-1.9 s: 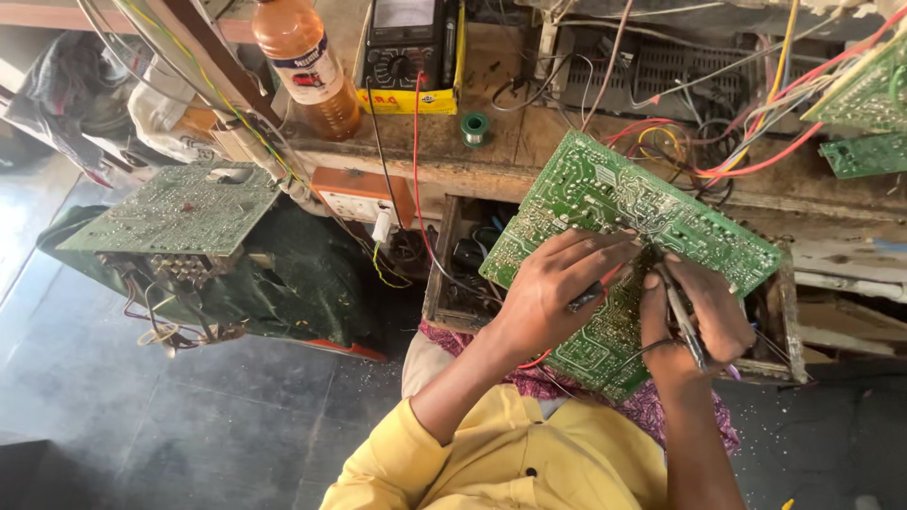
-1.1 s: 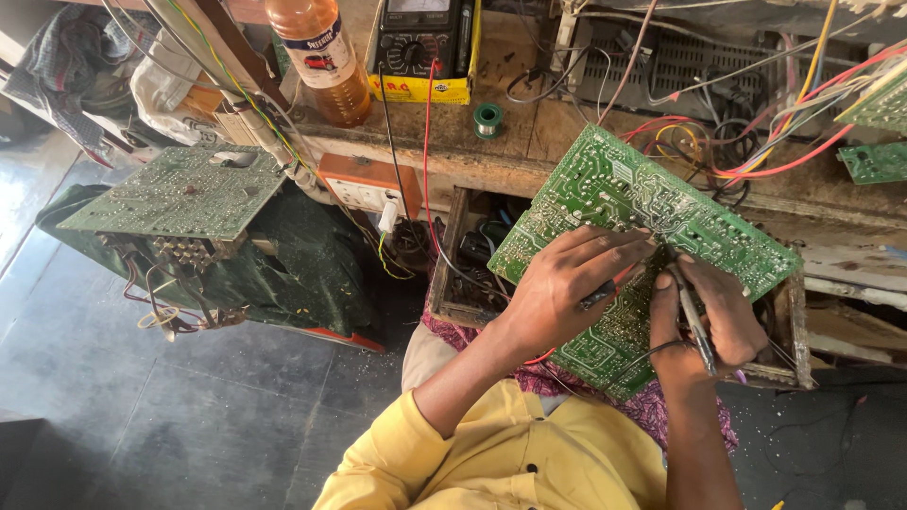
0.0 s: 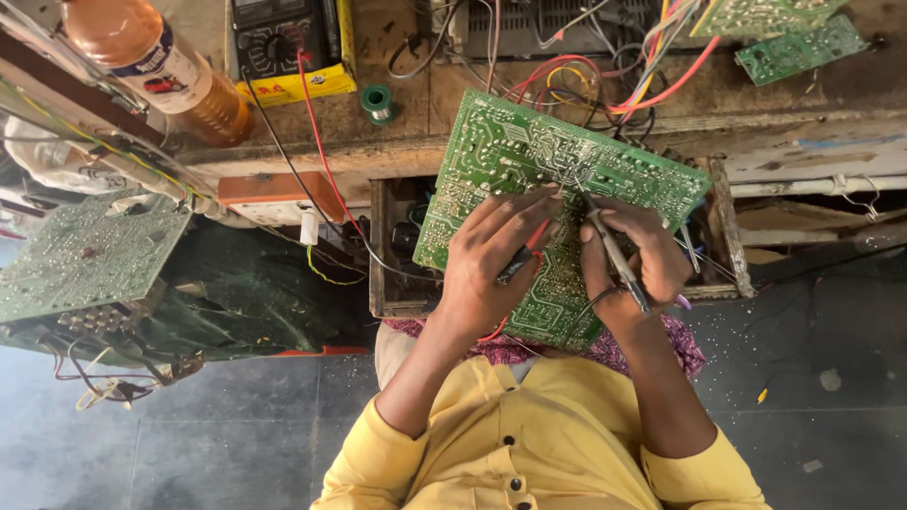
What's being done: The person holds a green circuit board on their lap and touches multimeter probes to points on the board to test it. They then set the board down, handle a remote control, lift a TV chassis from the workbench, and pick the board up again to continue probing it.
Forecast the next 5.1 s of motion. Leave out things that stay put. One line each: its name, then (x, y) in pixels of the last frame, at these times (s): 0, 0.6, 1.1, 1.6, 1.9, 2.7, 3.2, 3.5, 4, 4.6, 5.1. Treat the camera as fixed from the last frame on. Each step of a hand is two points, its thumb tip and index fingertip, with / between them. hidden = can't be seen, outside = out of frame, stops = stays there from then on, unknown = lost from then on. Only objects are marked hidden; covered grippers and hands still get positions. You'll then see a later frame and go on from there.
red multimeter probe: (526, 249) (631, 234) (634, 227) (715, 195) (728, 181) (784, 155) outside outside outside outside outside
black multimeter probe: (615, 255) (742, 241) (754, 233) (862, 205) (879, 189) outside outside outside outside outside outside
left hand: (540, 252)/(557, 198) (632, 243)/(680, 169) (636, 239)/(683, 157) (713, 206)/(792, 92) (748, 175)/(812, 72) (772, 184)/(870, 53) outside outside outside outside outside
right hand: (590, 222)/(607, 213) (698, 204)/(730, 190) (705, 197)/(741, 180) (796, 153)/(851, 122) (812, 136)/(865, 118) (870, 121)/outside outside outside outside outside outside

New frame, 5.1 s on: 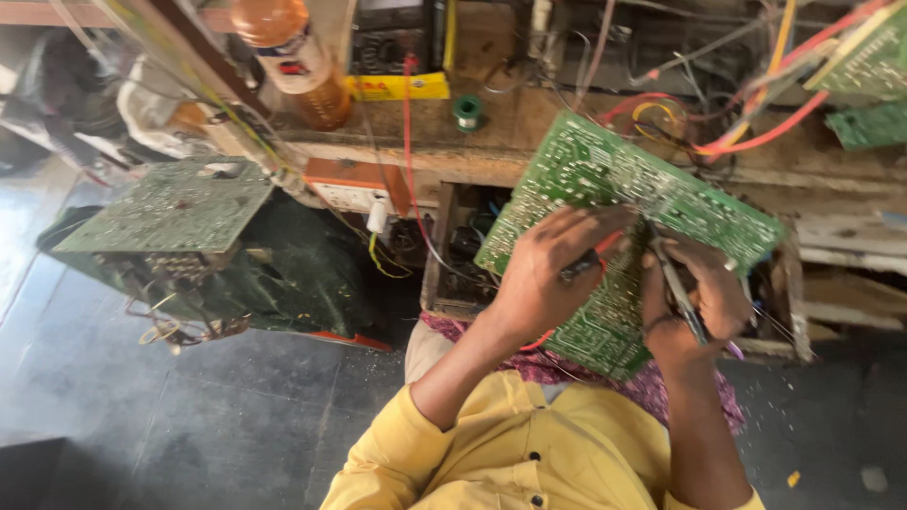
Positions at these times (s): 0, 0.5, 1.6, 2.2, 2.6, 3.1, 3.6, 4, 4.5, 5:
red multimeter probe: (594, 254) (662, 244) (648, 242) (638, 242) (652, 240) (705, 242) (714, 239) (712, 235) (684, 237) (718, 243)
black multimeter probe: (676, 288) (749, 276) (731, 270) (720, 270) (737, 270) (788, 263) (797, 261) (793, 259) (767, 258) (801, 271)
left hand: (598, 264)/(627, 213) (672, 250)/(702, 205) (652, 248)/(686, 201) (651, 244)/(675, 205) (654, 256)/(688, 200) (715, 239)/(753, 196) (721, 239)/(761, 195) (719, 235)/(760, 190) (685, 245)/(726, 189) (717, 253)/(761, 199)
right hand: (652, 252)/(669, 240) (723, 243)/(742, 236) (704, 235)/(723, 225) (693, 233)/(714, 225) (711, 234)/(726, 225) (761, 230)/(783, 223) (771, 226)/(792, 220) (766, 225)/(787, 218) (740, 221)/(762, 212) (773, 233)/(793, 224)

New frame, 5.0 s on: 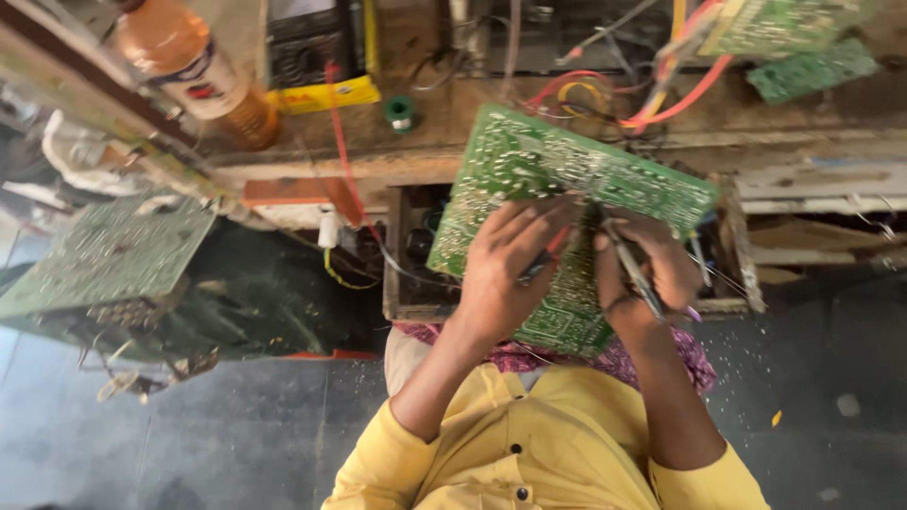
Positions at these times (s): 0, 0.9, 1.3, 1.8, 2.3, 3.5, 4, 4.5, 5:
red multimeter probe: (547, 254) (596, 272) (590, 269) (600, 263) (587, 267) (477, 387) (446, 392) (477, 374) (477, 374)
black multimeter probe: (633, 269) (750, 297) (740, 293) (725, 286) (697, 297) (664, 394) (615, 446) (611, 414) hidden
left hand: (554, 261)/(572, 205) (696, 266)/(721, 233) (683, 263)/(706, 230) (641, 286)/(679, 227) (609, 291)/(646, 235) (474, 404)/(493, 367) (438, 396)/(447, 377) (324, 342)/(320, 332) (327, 262)/(335, 247)
right hand: (606, 233)/(619, 223) (733, 263)/(760, 257) (721, 259)/(748, 252) (705, 250)/(723, 238) (669, 260)/(686, 250) (614, 359)/(620, 343) (599, 449)/(570, 413) (630, 388)/(616, 365) (503, 372)/(496, 356)

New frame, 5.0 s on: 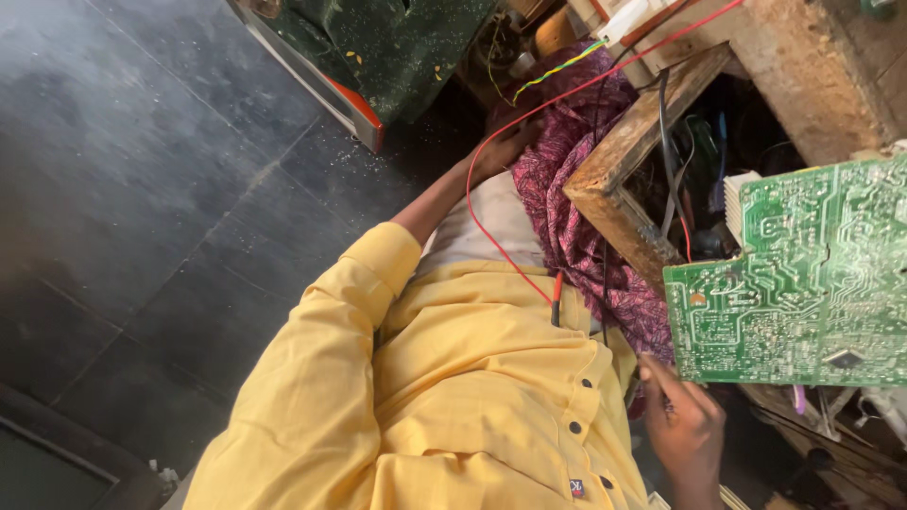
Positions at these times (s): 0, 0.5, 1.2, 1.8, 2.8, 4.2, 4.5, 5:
black power cord with plug: hidden hidden hidden hidden hidden (440, 374) (450, 451) (383, 502)
left hand: (558, 117)/(564, 102) (553, 127)/(558, 79) (523, 152)/(537, 162) (514, 143)/(524, 153) (494, 158)/(507, 165) (483, 446)/(531, 423) (376, 452)/(421, 435) (381, 408)/(423, 395)
right hand: (646, 371)/(649, 354) (605, 351)/(618, 334) (596, 267)/(608, 254) (596, 249)/(608, 236) (540, 302)/(547, 284) (421, 473)/(422, 444) (460, 477)/(482, 417) outside

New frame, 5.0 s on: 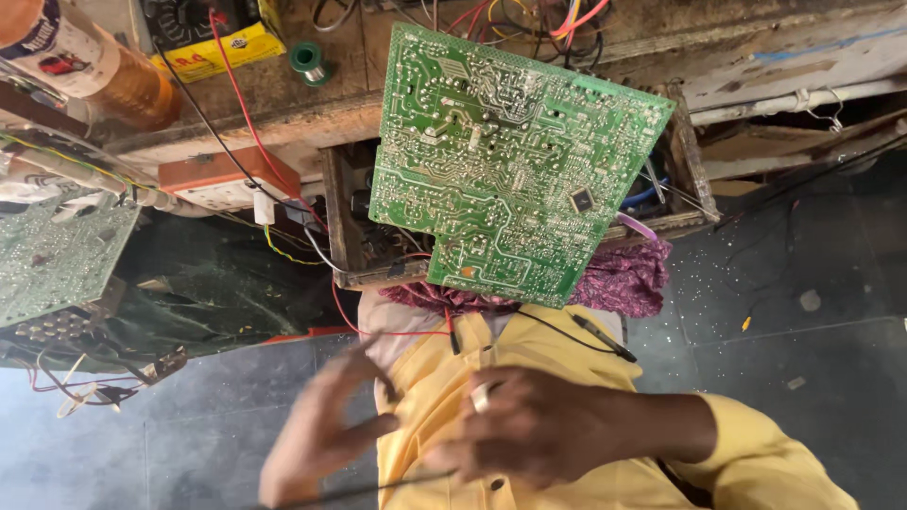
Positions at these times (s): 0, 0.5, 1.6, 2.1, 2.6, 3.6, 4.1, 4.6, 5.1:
black power cord with plug: (404, 482) (352, 412) (387, 398) (226, 313) (174, 244) (166, 214) (169, 209) (164, 209) hidden
left hand: (397, 423)/(395, 385) (257, 482)/(287, 445) (388, 377)/(407, 383) (233, 329)/(256, 321) (172, 251)/(205, 260) (155, 223)/(196, 237) (159, 219)/(198, 232) (155, 218)/(195, 230) (155, 234)/(190, 245)
right hand: (474, 472)/(450, 458) (406, 409)/(377, 368) outside (365, 467)/(337, 470) (397, 427)/(365, 434) (386, 419)/(354, 426) (392, 414)/(356, 422) (388, 416)/(353, 424) (372, 441)/(338, 446)

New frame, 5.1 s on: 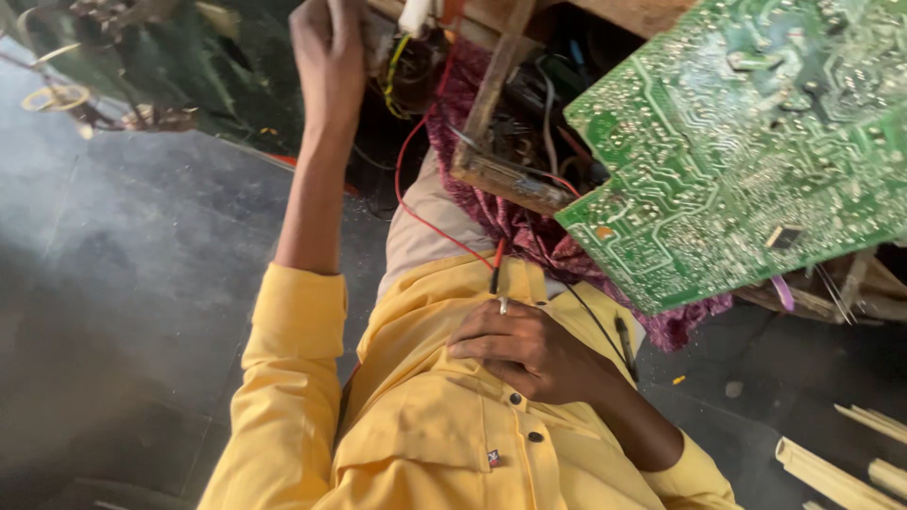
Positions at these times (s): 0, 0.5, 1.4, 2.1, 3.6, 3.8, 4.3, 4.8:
large green circuit board: (751, 149) (751, 149) (751, 149) (751, 149) (605, 153) (625, 169) (687, 179) (666, 188)
purple and white toothbrush: (782, 292) (782, 292) (782, 292) (867, 330) (806, 298) (798, 292) (783, 266) (781, 246)
left hand: outside/(360, 24) outside/(317, 13) (495, 294)/(509, 288) (627, 326)/(619, 322) (539, 275)/(538, 271) (563, 275)/(564, 273) (572, 315)/(563, 330) (567, 314)/(559, 328)
right hand: (483, 362)/(454, 350) (465, 371)/(440, 354) (847, 404)/(880, 378) (847, 336)/(863, 334) (797, 324)/(806, 322) (793, 322)/(802, 320) (792, 299)/(802, 306) (737, 286)/(755, 275)

